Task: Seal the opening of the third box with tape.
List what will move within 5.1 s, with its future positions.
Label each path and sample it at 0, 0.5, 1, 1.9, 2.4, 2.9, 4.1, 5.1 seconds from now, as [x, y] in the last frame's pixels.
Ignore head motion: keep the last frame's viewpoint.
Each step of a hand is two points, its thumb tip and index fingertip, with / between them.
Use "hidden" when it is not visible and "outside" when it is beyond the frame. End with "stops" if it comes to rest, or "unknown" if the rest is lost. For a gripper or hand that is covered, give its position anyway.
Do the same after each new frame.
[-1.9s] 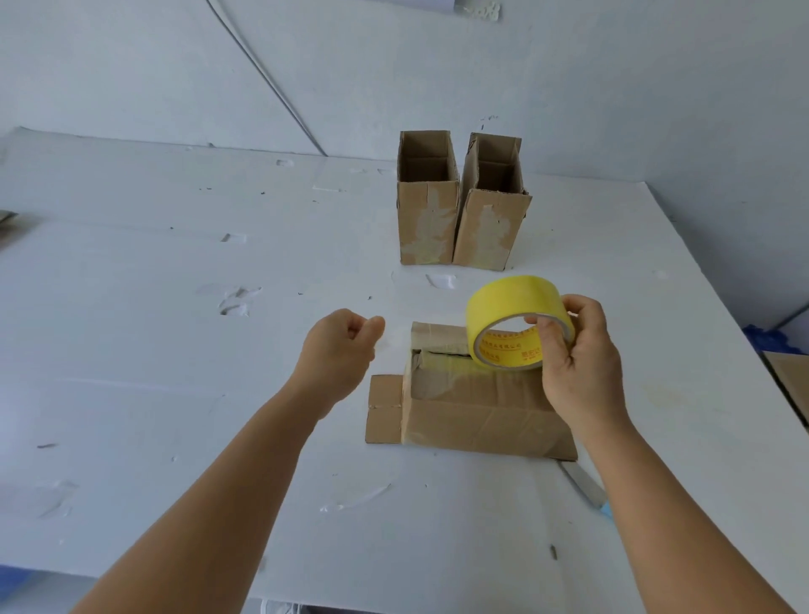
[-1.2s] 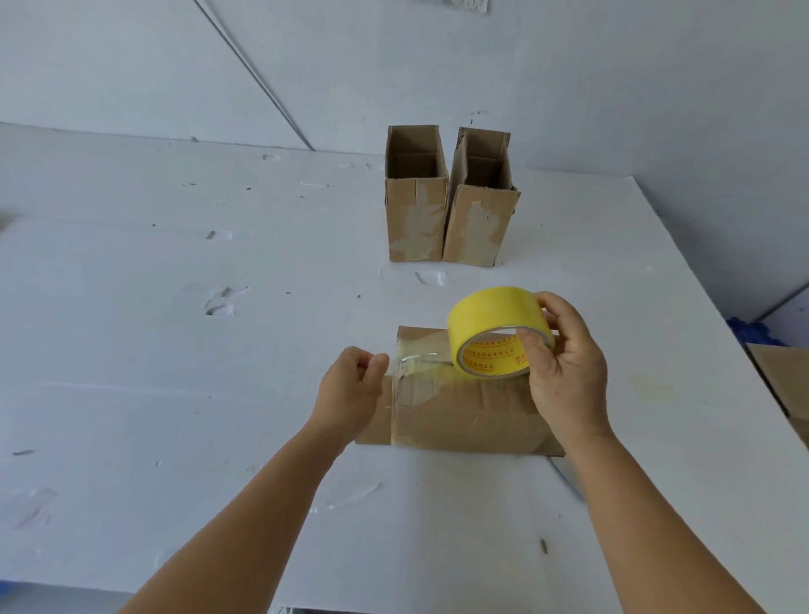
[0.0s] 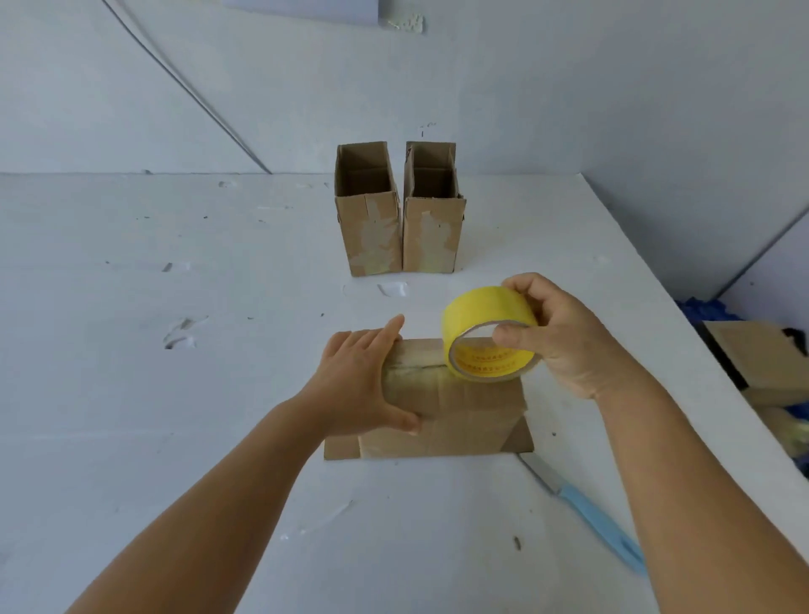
yellow tape roll: [490, 334] [572, 370] [560, 388] [583, 390] [607, 390] [555, 369] [545, 367] [561, 375]
small brown cardboard box: [436, 398] [445, 397] [445, 396] [440, 392] [448, 400] [453, 402] [440, 406] [445, 410]
knife with blue handle: [580, 506] [580, 506] [580, 506] [580, 506] [580, 506] [580, 506] [616, 455] [571, 458]
left hand: [427, 421]/[406, 306] [430, 426]/[412, 308] [436, 428]/[417, 319] [536, 425]/[543, 329] [535, 379]/[574, 331] [532, 360]/[581, 335] [519, 358]/[562, 323] [531, 361]/[572, 312]
right hand: [491, 344]/[493, 298] [533, 329]/[539, 336] [519, 349]/[528, 359] [567, 363]/[569, 367] [605, 339]/[579, 355] [603, 364]/[602, 338] [616, 456]/[619, 460] [576, 460]/[549, 436]

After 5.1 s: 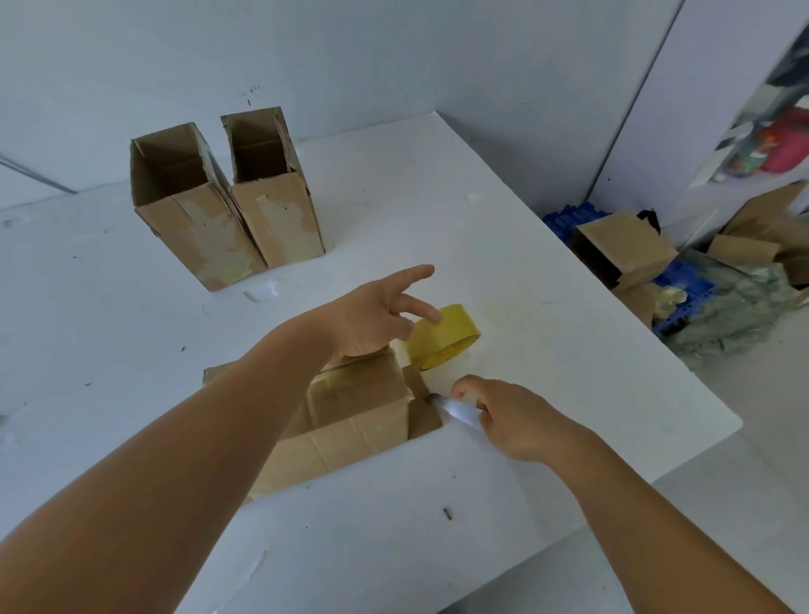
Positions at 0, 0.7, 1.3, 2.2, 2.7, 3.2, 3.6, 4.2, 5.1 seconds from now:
yellow tape roll: [442, 337] [454, 336] [522, 327] [499, 332] stops
small brown cardboard box: [331, 420] [336, 420] [335, 420] [326, 409] [312, 407] [326, 406] [253, 381] [87, 297] [152, 271]
knife with blue handle: [473, 415] [517, 433] stops
left hand: [409, 333]/[436, 269] [413, 334]/[443, 264] [399, 323]/[438, 257] [340, 352]/[343, 338] [329, 393]/[327, 350] [248, 433]/[229, 400] [161, 464]/[31, 392] outside [84, 336]/[90, 324]
right hand: [481, 412]/[454, 397] [447, 333]/[462, 314] [507, 340]/[489, 320] [402, 356]/[416, 383] [379, 353]/[371, 342] [378, 374]/[363, 363] [337, 328]/[303, 322] [48, 388]/[61, 311] [165, 319]/[159, 299]

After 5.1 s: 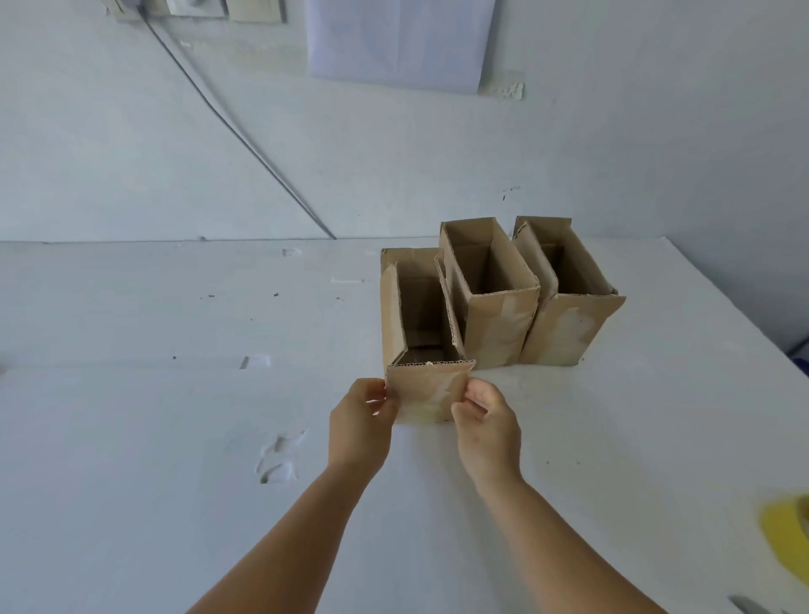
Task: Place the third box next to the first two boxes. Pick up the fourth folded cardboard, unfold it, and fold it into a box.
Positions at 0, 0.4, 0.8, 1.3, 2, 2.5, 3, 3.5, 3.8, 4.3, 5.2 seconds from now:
small brown cardboard box: [423, 339] [427, 306] [426, 301] [415, 303] stops
left hand: [389, 397]/[391, 384] [392, 380]/[400, 342] [399, 383]/[391, 336] [405, 474]/[397, 410] outside outside outside outside outside outside outside
right hand: [458, 403]/[456, 380] [455, 373]/[465, 336] [447, 378]/[461, 337] [461, 469]/[461, 409] outside outside outside outside outside outside outside

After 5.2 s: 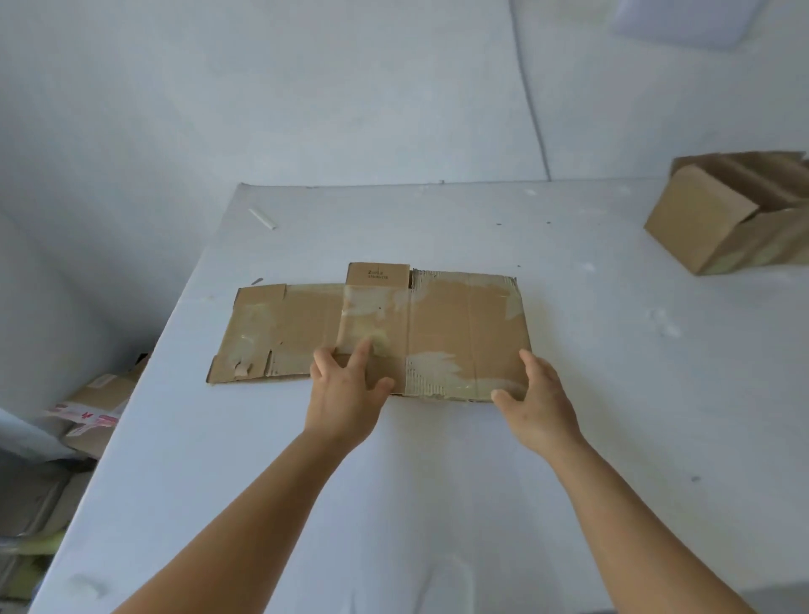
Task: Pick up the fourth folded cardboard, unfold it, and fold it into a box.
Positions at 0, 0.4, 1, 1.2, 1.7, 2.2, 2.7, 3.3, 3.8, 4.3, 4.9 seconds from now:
foldable brown cardboard box: [434, 334] [611, 377] outside outside outside outside outside outside outside outside outside
left hand: [387, 373]/[370, 331] [583, 422]/[558, 372] outside outside outside outside outside outside outside outside outside
right hand: [496, 386]/[525, 345] [708, 453]/[737, 404] outside outside outside outside outside outside outside outside outside

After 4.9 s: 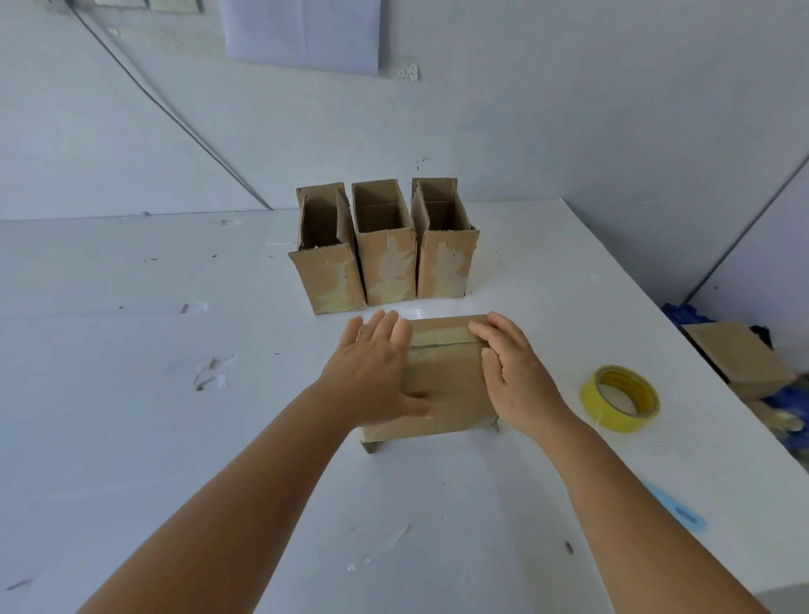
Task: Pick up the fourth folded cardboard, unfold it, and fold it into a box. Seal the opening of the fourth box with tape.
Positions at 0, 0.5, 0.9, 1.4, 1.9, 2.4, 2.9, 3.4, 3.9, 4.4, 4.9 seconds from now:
yellow tape roll: [619, 398] [619, 398] [619, 398] [613, 396] [610, 341] [540, 284] [523, 285] [509, 294] [508, 303] [493, 304] [485, 312]
foldable brown cardboard box: [430, 379] [470, 383] [481, 375] [471, 371] [475, 372] [481, 374] [471, 380] stops
left hand: [435, 404]/[411, 336] [496, 400]/[492, 320] [519, 381]/[511, 309] [522, 382]/[515, 309] [524, 382]/[514, 310] [534, 367]/[496, 300] [508, 302]/[506, 306] [477, 298]/[496, 310] [485, 295]/[481, 310] [447, 307]/[446, 326] [419, 320]/[421, 339]
right hand: [487, 344]/[469, 321] [545, 347]/[531, 323] [592, 343]/[576, 316] [630, 421]/[599, 406] [630, 356]/[618, 331] [548, 314]/[555, 297] [522, 324]/[537, 310] [527, 304]/[558, 268] [545, 299]/[539, 306] [522, 301]/[531, 271] [515, 309]/[512, 290]

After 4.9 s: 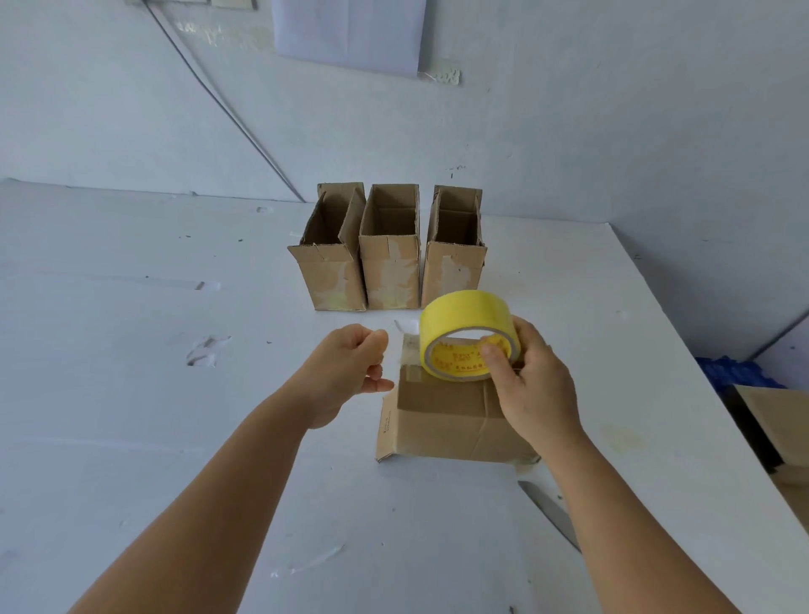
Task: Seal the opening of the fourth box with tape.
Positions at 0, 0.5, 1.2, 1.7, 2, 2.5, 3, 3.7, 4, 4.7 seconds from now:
yellow tape roll: [469, 335] [454, 336] [438, 334] [451, 339] [445, 346] [525, 365] [540, 394] [527, 396] [529, 392] [574, 397]
foldable brown cardboard box: [456, 404] [456, 404] [456, 404] [441, 408] [441, 414] [423, 407] [423, 408] [418, 407] [409, 406] [405, 407]
left hand: [386, 333]/[382, 354] [362, 343]/[357, 365] [379, 371]/[370, 393] [440, 421]/[394, 320] [428, 426]/[420, 325] [395, 428]/[382, 330] [390, 429]/[381, 333] [474, 428]/[449, 329] [517, 426]/[497, 333] [518, 427]/[500, 346]
right hand: [486, 337]/[493, 317] [480, 333]/[488, 300] [463, 342]/[474, 314] [470, 339]/[480, 321] [455, 354]/[465, 343] [505, 333]/[502, 329] [507, 355]/[521, 371] [491, 361]/[504, 374] [498, 356]/[505, 373] [537, 383]/[543, 379]

